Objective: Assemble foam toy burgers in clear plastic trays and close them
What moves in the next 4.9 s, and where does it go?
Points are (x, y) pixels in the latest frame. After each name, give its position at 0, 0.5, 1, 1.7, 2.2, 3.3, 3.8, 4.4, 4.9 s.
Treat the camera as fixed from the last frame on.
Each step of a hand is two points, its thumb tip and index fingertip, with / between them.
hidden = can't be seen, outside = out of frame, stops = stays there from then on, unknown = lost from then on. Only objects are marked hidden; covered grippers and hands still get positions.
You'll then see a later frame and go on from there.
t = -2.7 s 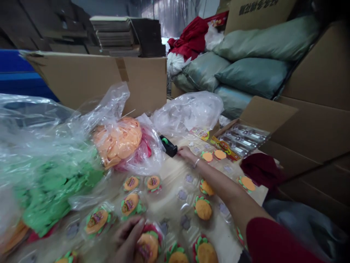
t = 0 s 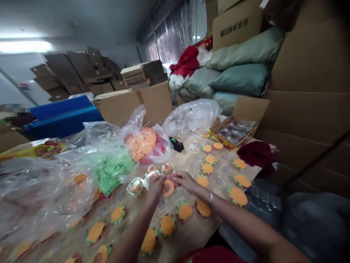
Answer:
foam toy burger in clear tray: (168, 188) (172, 162) (170, 164) stops
foam toy burger in clear tray: (203, 207) (203, 207) (205, 207) (207, 208) (203, 210) (198, 255) (195, 260) (190, 259) (191, 255)
left hand: (166, 173)/(166, 180) (174, 167)/(173, 162) (171, 166)/(170, 161) (187, 183)/(184, 184) unknown
right hand: (172, 178)/(171, 180) (176, 161)/(175, 162) (199, 192)/(196, 192) (215, 204)/(214, 207) (214, 208)/(216, 213) outside/(191, 244) (200, 245)/(197, 247) (195, 243)/(197, 248) (191, 243)/(194, 248)

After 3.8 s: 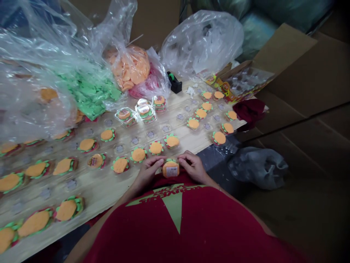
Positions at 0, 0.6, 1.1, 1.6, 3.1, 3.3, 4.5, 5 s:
foam toy burger in clear tray: (171, 169) (168, 168) (169, 166) (172, 170) (169, 173) (168, 174) (155, 137) (155, 130)
left hand: (164, 161)/(167, 159) (163, 156)/(166, 158) (169, 157)/(171, 158) (168, 159)/(170, 160) (160, 165)/(161, 168) (161, 165)/(160, 170) (156, 127)/(155, 127) unknown
right hand: (180, 160)/(177, 161) (176, 159)/(177, 162) (173, 158)/(175, 161) (179, 159)/(180, 161) (174, 160)/(176, 164) (174, 161)/(177, 165) (182, 85)/(180, 89) (177, 83)/(178, 84)

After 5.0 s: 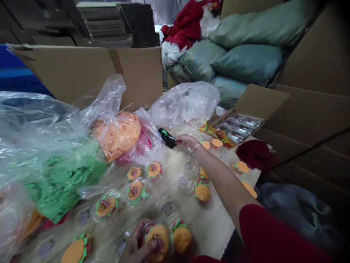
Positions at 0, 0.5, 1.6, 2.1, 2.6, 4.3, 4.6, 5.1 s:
foam toy burger in clear tray: (156, 224) (154, 209) (148, 216) (132, 165) (136, 166) (134, 169) stops
foam toy burger in clear tray: (182, 238) (182, 238) (182, 238) (182, 238) (183, 237) outside outside outside
right hand: (173, 140)/(175, 141) (175, 141)/(176, 144) (159, 205)/(164, 214) (171, 195)/(177, 207) (194, 226)/(195, 231) outside outside outside

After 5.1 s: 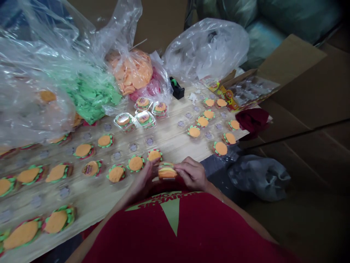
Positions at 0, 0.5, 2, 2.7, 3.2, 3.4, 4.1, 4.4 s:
foam toy burger in clear tray: (167, 172) (169, 177) (165, 151) (159, 137) (156, 128) (157, 130) (152, 110) (143, 104)
left hand: (156, 162)/(166, 163) (166, 183)/(162, 158) (167, 155)/(160, 147) unknown
right hand: (178, 171)/(172, 169) (177, 166)/(176, 168) (174, 153)/(176, 154) (178, 84)/(180, 87) (183, 85)/(182, 88) (176, 82)/(178, 85) (181, 93)/(183, 93) (165, 95)/(166, 94)

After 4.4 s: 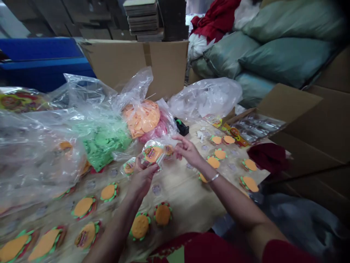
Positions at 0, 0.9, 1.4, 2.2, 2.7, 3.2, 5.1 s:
foam toy burger in clear tray: (154, 154) (187, 140) (187, 144) stops
foam toy burger in clear tray: (203, 177) (203, 177) (206, 175) (187, 226) (186, 260) (186, 255) (190, 246)
left hand: (159, 166)/(148, 153) (193, 147)/(184, 140) (193, 168)/(188, 168) (180, 219)/(184, 209) (183, 246)/(182, 241) outside/(177, 234) unknown
right hand: (175, 146)/(175, 143) (195, 157)/(196, 164) (218, 175)/(214, 175) (198, 215)/(191, 212) (195, 228)/(189, 207) outside/(190, 242) (194, 228)/(192, 225)

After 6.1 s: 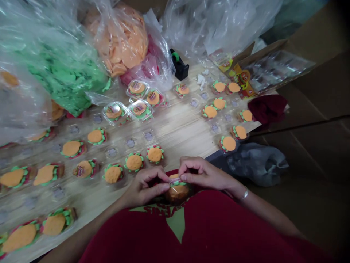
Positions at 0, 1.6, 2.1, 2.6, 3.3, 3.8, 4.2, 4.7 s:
foam toy burger in clear tray: (178, 188) (161, 144) (153, 135) (150, 137) (143, 109) (150, 114) (175, 125) (174, 122)
left hand: (168, 186)/(168, 186) (160, 137)/(152, 141) (153, 126)/(146, 132) (152, 127)/(145, 134) (141, 95)/(136, 99) (147, 103)/(139, 108) (182, 118)/(173, 118) (217, 133)/(215, 138)
right hand: (181, 177)/(181, 182) (168, 156)/(173, 154) (185, 69)/(182, 72) (184, 66)/(183, 69) (169, 89)/(170, 99) (167, 107)/(169, 108) (193, 131)/(192, 138) (233, 145)/(230, 143)

